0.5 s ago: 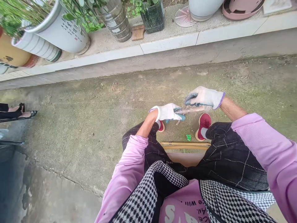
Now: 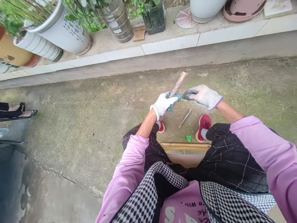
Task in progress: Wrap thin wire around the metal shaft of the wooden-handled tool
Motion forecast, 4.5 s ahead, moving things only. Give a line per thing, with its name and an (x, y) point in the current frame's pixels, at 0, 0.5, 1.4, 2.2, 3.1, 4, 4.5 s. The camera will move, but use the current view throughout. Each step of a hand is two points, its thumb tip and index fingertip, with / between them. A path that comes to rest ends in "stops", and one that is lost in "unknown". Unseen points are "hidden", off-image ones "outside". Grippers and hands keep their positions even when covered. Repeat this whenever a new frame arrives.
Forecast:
wooden-handled tool with metal shaft: (177, 86) (182, 112) (175, 82) (187, 85) (190, 98) (187, 92) (187, 109)
thin silver wire: hidden hidden hidden (191, 87) (191, 98) (189, 94) (186, 109)
left hand: (184, 94)/(177, 100) (181, 118)/(176, 115) (182, 80)/(184, 81) (181, 97)/(185, 97) (183, 105)/(185, 108) (184, 104)/(185, 107) (176, 99)/(180, 99)
right hand: (186, 98)/(183, 100) (187, 101)/(186, 104) (172, 103)/(180, 101) (192, 94)/(193, 93) (199, 102)/(198, 101) (192, 100)/(193, 99) (196, 116)/(197, 114)

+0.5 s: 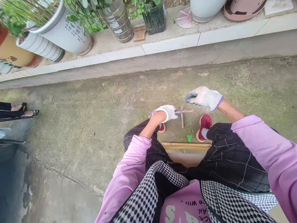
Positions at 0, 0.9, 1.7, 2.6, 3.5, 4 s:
wooden-handled tool with metal shaft: (182, 112) (176, 82) (187, 85) (190, 98) (187, 92) (188, 109)
thin silver wire: hidden hidden (191, 87) (192, 98) (190, 93) (187, 108)
left hand: (181, 117)/(177, 115) (182, 80)/(184, 80) (182, 97)/(186, 97) (184, 105)/(186, 108) (184, 103)/(185, 106) (177, 99)/(180, 99)
right hand: (187, 101)/(186, 103) (173, 103)/(180, 100) (192, 94)/(193, 93) (200, 101)/(199, 101) (193, 99)/(193, 99) (197, 116)/(197, 113)

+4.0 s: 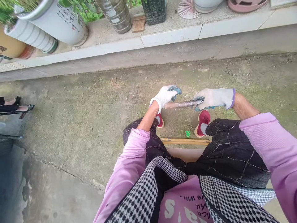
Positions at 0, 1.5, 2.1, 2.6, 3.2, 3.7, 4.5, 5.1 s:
wooden-handled tool with metal shaft: (187, 104) (189, 99) (186, 81) (190, 105) (188, 82) (189, 108) (190, 91) (184, 90)
thin silver wire: (186, 103) (188, 99) (188, 83) (189, 105) (189, 83) (189, 107) (190, 91) (184, 90)
left hand: (176, 94)/(179, 94) (178, 100)/(179, 102) (181, 101)/(187, 101) (173, 96)/(176, 97) (182, 99)/(185, 102) (176, 96)/(179, 98) unknown
right hand: (196, 111)/(196, 109) (198, 102)/(200, 102) (186, 89)/(188, 89) (199, 108)/(201, 109) (190, 89)/(193, 90) (200, 110)/(203, 109) (197, 96)/(199, 96) (187, 100)/(188, 97)

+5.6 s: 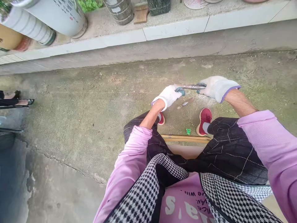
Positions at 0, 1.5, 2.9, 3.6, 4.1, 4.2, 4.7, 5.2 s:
wooden-handled tool with metal shaft: (192, 87) (188, 101) hidden (195, 100) (188, 78) (189, 82) (193, 103) (191, 72)
thin silver wire: (192, 87) (189, 100) (188, 101) (195, 100) (190, 81) (190, 82) (193, 103) (192, 74)
left hand: (180, 94)/(183, 96) (180, 93)/(183, 94) (182, 95)/(185, 96) (179, 95)/(180, 99) (185, 96)/(189, 98) (185, 98)/(190, 100) (180, 96)/(181, 100) (186, 96)/(191, 98)
right hand: (199, 92)/(201, 92) (194, 107)/(192, 104) unknown

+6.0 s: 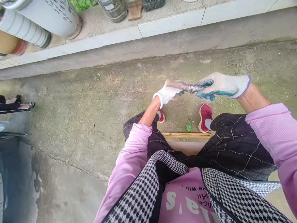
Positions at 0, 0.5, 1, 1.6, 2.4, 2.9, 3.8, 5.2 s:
wooden-handled tool with metal shaft: (188, 87) (187, 79) (189, 99) (189, 78) (184, 70) (190, 96) (191, 88) (186, 89)
thin silver wire: (189, 88) (188, 79) (190, 98) (190, 78) (186, 72) (191, 96) (191, 88) (188, 89)
right hand: (192, 97)/(192, 95) (192, 85)/(196, 85) (197, 104)/(200, 102) (195, 84)/(198, 84) (184, 82)/(192, 81) (199, 100)/(200, 99) (200, 92)/(204, 91) (191, 98)/(193, 94)

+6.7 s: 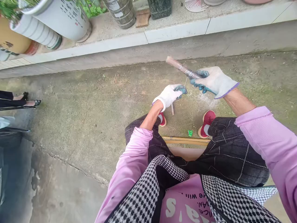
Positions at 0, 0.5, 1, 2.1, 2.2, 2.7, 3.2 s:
wooden-handled tool with metal shaft: (187, 72) (192, 97) (185, 85) (193, 81) (194, 73) (193, 92) (197, 100)
thin silver wire: (187, 75) (192, 97) (186, 86) (194, 83) (193, 73) (193, 92) (197, 100)
left hand: (182, 93)/(185, 94) (175, 91)/(178, 92) (179, 90)/(181, 91) (186, 91)/(189, 92) (188, 92)/(191, 94) (184, 95)/(185, 99) (185, 97)/(186, 100)
right hand: (188, 83)/(192, 84) (197, 103)/(198, 102) (187, 96)/(188, 94) (193, 94)/(195, 92) (187, 84)/(195, 84) (196, 98)/(198, 99) (203, 106)/(206, 106)

